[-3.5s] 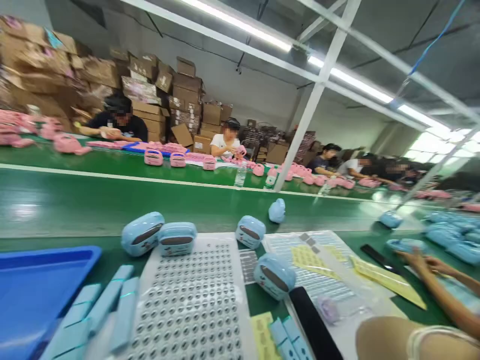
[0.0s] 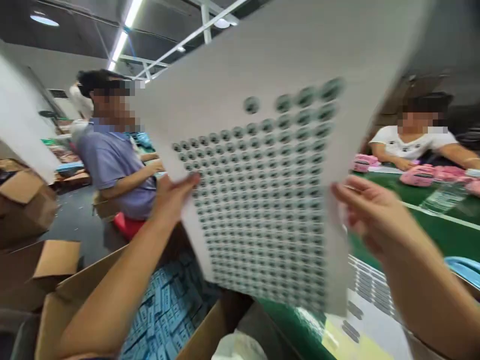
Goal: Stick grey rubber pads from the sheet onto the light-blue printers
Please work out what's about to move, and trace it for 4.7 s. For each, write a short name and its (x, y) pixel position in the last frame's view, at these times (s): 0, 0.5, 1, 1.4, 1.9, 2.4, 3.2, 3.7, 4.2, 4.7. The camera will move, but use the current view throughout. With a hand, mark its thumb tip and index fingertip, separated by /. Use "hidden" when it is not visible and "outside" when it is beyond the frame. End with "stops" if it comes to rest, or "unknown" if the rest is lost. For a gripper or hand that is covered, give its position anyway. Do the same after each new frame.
light-blue printer: (327, 221) (327, 221) (327, 221) (327, 221) (327, 221) (327, 221) (345, 251) (348, 283) stops
grey rubber pad: hidden hidden hidden hidden hidden hidden (458, 290) (435, 281) (434, 282) (440, 285)
grey rubber pad: hidden hidden hidden hidden hidden (397, 308) outside (444, 255) (447, 256) (454, 257)
right hand: (318, 192)/(306, 180) (399, 238)/(388, 234) (381, 300)/(368, 295) (401, 309)/(386, 302) (409, 315)/(404, 313) (415, 323)/(407, 294) outside/(478, 273) (453, 281)/(434, 259) (451, 280)/(434, 258) (458, 288)/(444, 260)

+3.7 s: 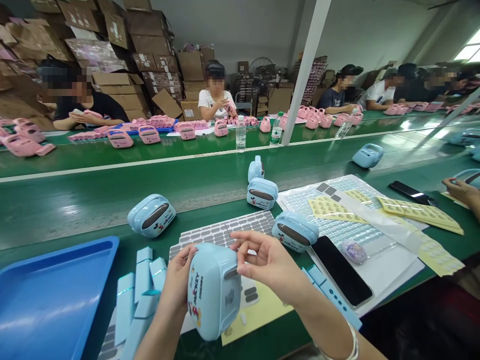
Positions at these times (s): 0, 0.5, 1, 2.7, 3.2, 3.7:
light-blue printer: (214, 290) (214, 292) (212, 297) hidden hidden (196, 288)
grey rubber pad: (231, 273) (231, 274) (231, 283) hidden hidden (203, 264)
grey rubber pad: (229, 234) (231, 232) (232, 233) (230, 217) (214, 294) (205, 316)
right hand: (235, 269)/(229, 237) (234, 268)/(230, 235) (237, 281)/(232, 236) (223, 285)/(233, 227) (216, 292)/(219, 291) (213, 307)/(217, 312)

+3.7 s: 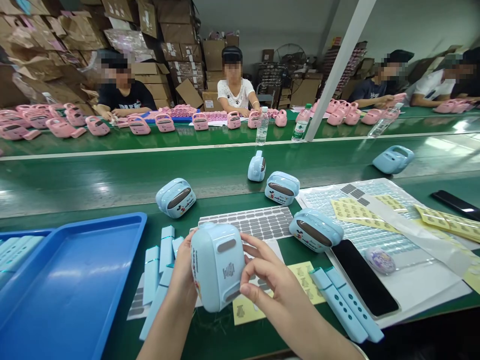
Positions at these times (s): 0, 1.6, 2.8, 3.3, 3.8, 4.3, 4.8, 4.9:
light-blue printer: (217, 266) (219, 268) hidden (177, 164) (159, 164) stops
light-blue printer: (257, 167) (257, 167) (257, 167) (257, 167) (254, 156) (241, 176) (215, 276) (220, 277)
grey rubber pad: hidden hidden hidden hidden hidden (271, 248) (248, 260) (250, 261)
grey rubber pad: hidden hidden hidden hidden (250, 246) (278, 226) (248, 222) (250, 220)
right hand: (242, 283)/(242, 290) (246, 286)/(246, 294) (262, 262)/(256, 257) (254, 264)/(245, 264) (258, 268)/(248, 248) (273, 247)/(275, 231) (256, 261)/(250, 228) (260, 261)/(251, 227)

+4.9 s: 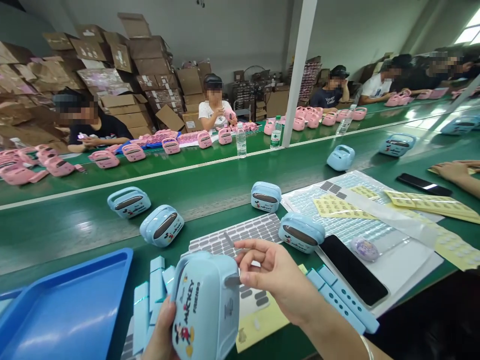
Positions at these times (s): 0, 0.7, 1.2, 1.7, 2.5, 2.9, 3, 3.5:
light-blue printer: (205, 305) (207, 307) (207, 306) (207, 310) (208, 301) (208, 303) (209, 302) (229, 312)
grey rubber pad: (233, 281) (235, 288) (235, 291) (225, 291) (227, 266) (228, 269) (229, 269) (246, 278)
grey rubber pad: (229, 239) (227, 242) (230, 242) (239, 235) (232, 330) (232, 333) (232, 333) (247, 354)
left hand: (180, 298)/(182, 297) (188, 302)/(186, 294) (186, 307)/(191, 290) (179, 295)/(183, 295) (181, 295)/(187, 271) (181, 297)/(195, 287) (183, 298)/(196, 286) (201, 296)/(206, 290)
right hand: (239, 280)/(233, 245) (241, 291)/(230, 250) (239, 298)/(232, 251) (248, 284)/(244, 252) (238, 327)/(244, 322) (236, 326)/(243, 326) (237, 325)/(243, 325) (241, 298)/(234, 248)

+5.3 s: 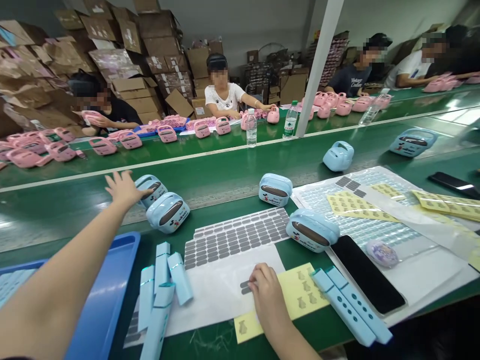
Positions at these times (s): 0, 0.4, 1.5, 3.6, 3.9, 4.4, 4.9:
light-blue printer: (168, 212) (172, 213) (192, 301) (205, 294) (205, 294) (208, 293) (183, 219)
grey rubber pad: hidden hidden (256, 281) (224, 264) (223, 265) (221, 262) hidden
grey rubber pad: hidden (249, 285) (262, 236) (227, 327) (228, 328) (226, 326) hidden
right hand: (257, 285)/(248, 287) (260, 284)/(255, 284) (261, 278)/(269, 245) (235, 311)/(242, 318) (234, 313)/(239, 315) (231, 317)/(239, 277) (278, 293)/(269, 292)

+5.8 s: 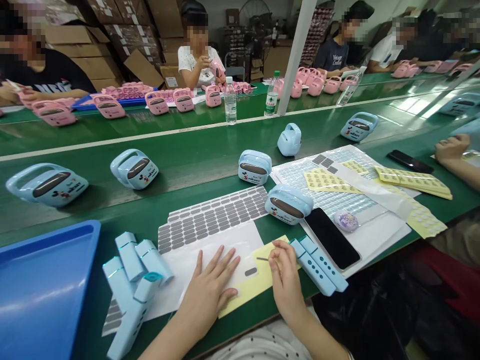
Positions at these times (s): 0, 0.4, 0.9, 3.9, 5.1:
light-blue printer: (254, 167) (254, 167) (254, 167) (192, 272) (182, 267)
grey rubber pad: (251, 271) (253, 270) (255, 270) (212, 258) (206, 241)
grey rubber pad: (263, 259) (262, 238) (262, 239) (241, 194) (201, 299)
left hand: (237, 288)/(244, 260) (243, 296)/(245, 257) (243, 294)/(246, 257) (157, 232)/(173, 252) (142, 239)/(162, 257)
right hand: (270, 261)/(266, 261) (263, 271)/(260, 246) (263, 270)/(260, 246) (220, 244)/(236, 231) (205, 293)/(239, 274)

